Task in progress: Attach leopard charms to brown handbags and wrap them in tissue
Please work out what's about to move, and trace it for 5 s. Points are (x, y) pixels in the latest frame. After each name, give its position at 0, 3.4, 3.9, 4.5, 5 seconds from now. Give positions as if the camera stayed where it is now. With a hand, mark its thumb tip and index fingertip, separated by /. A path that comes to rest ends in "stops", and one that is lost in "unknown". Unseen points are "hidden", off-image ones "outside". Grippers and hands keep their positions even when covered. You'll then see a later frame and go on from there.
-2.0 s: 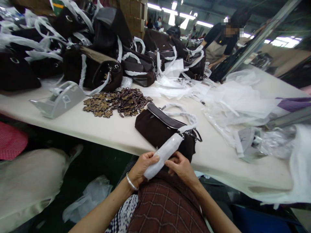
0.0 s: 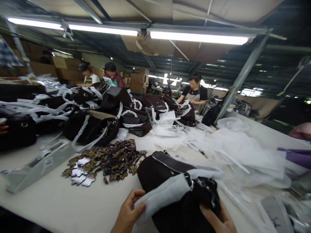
dark brown handbag: (177, 191) (154, 142) stops
dark brown handbag: hidden outside outside (144, 230) (158, 226)
leopard print charm: hidden hidden (193, 231) outside outside
left hand: (145, 202)/(144, 196) (155, 200)/(159, 205) outside (114, 213)/(116, 203) outside
right hand: (207, 199)/(208, 185) outside/(271, 216) outside/(210, 222) outside outside

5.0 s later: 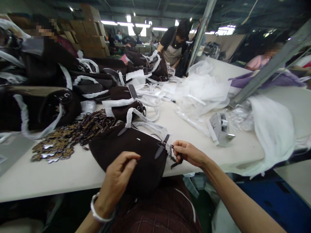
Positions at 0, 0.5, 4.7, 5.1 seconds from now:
dark brown handbag: (131, 155) (129, 157) (122, 153) (120, 165)
leopard print charm: (173, 155) (169, 156) (152, 165) (149, 156)
white tissue sheet: hidden hidden (204, 111) (175, 222)
left hand: (133, 160)/(136, 157) (159, 163)/(160, 162) (154, 153)/(155, 157) (152, 149)/(153, 151)
right hand: (175, 148)/(175, 150) (168, 158)/(167, 152) (210, 89)/(204, 92) (160, 192)/(158, 184)

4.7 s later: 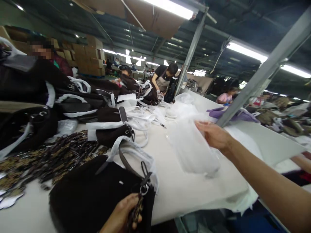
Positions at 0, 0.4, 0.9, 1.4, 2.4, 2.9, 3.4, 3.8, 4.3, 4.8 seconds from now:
dark brown handbag: (100, 197) (92, 223) (88, 210) (95, 207) stops
leopard print charm: (136, 212) (133, 201) (125, 200) (133, 195) (125, 217) (124, 220) (122, 230) outside outside outside
white tissue sheet: (192, 146) outside outside outside outside outside outside outside outside outside
left hand: (141, 195)/(142, 198) (139, 189)/(140, 192) (134, 190)/(132, 192) (131, 191)/(129, 193) (114, 229)/(110, 210) (126, 191)/(120, 192) (127, 223)/(130, 213) (132, 232)/(132, 231) (135, 213)/(130, 217) (129, 210)/(128, 211)
right hand: (195, 126)/(191, 127) outside (153, 212)/(144, 208) (133, 226)/(133, 225) (133, 203)/(133, 202) (132, 204)/(133, 200) (134, 207)/(136, 201) (129, 209)/(135, 205) (130, 205)/(133, 200) (141, 228)/(130, 221)

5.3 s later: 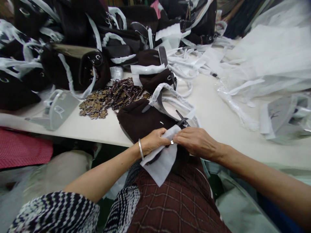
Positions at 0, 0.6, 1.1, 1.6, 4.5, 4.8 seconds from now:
white tissue sheet: (161, 157) (161, 157) (162, 157) (164, 154) (160, 150) (163, 150)
left hand: (172, 144)/(171, 138) (168, 139)/(169, 128) (166, 138)/(166, 137) (170, 138)/(165, 142) (169, 137)/(165, 137) (168, 137)/(166, 139)
right hand: (178, 143)/(174, 145) (170, 136)/(169, 135) (169, 134)/(168, 134) (173, 136)/(171, 133) (302, 140)/(297, 144) (239, 131)/(237, 134)

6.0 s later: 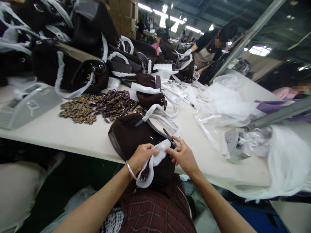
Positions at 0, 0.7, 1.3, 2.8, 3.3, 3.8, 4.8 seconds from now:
white tissue sheet: (152, 163) (157, 167) (147, 174) (149, 170) (148, 169) (152, 164) hidden
left hand: (161, 151)/(157, 152) (163, 154)/(162, 154) (162, 154)/(160, 153) (146, 173)/(135, 175) (145, 173)/(135, 175) (145, 171)/(139, 175) unknown
right hand: (168, 149)/(173, 138) (169, 157)/(163, 147) (161, 165)/(155, 161) unknown

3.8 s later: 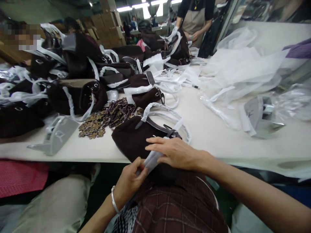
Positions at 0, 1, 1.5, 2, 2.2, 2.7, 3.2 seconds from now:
white tissue sheet: (152, 161) hidden hidden (152, 159) (150, 162) (148, 164) (146, 170)

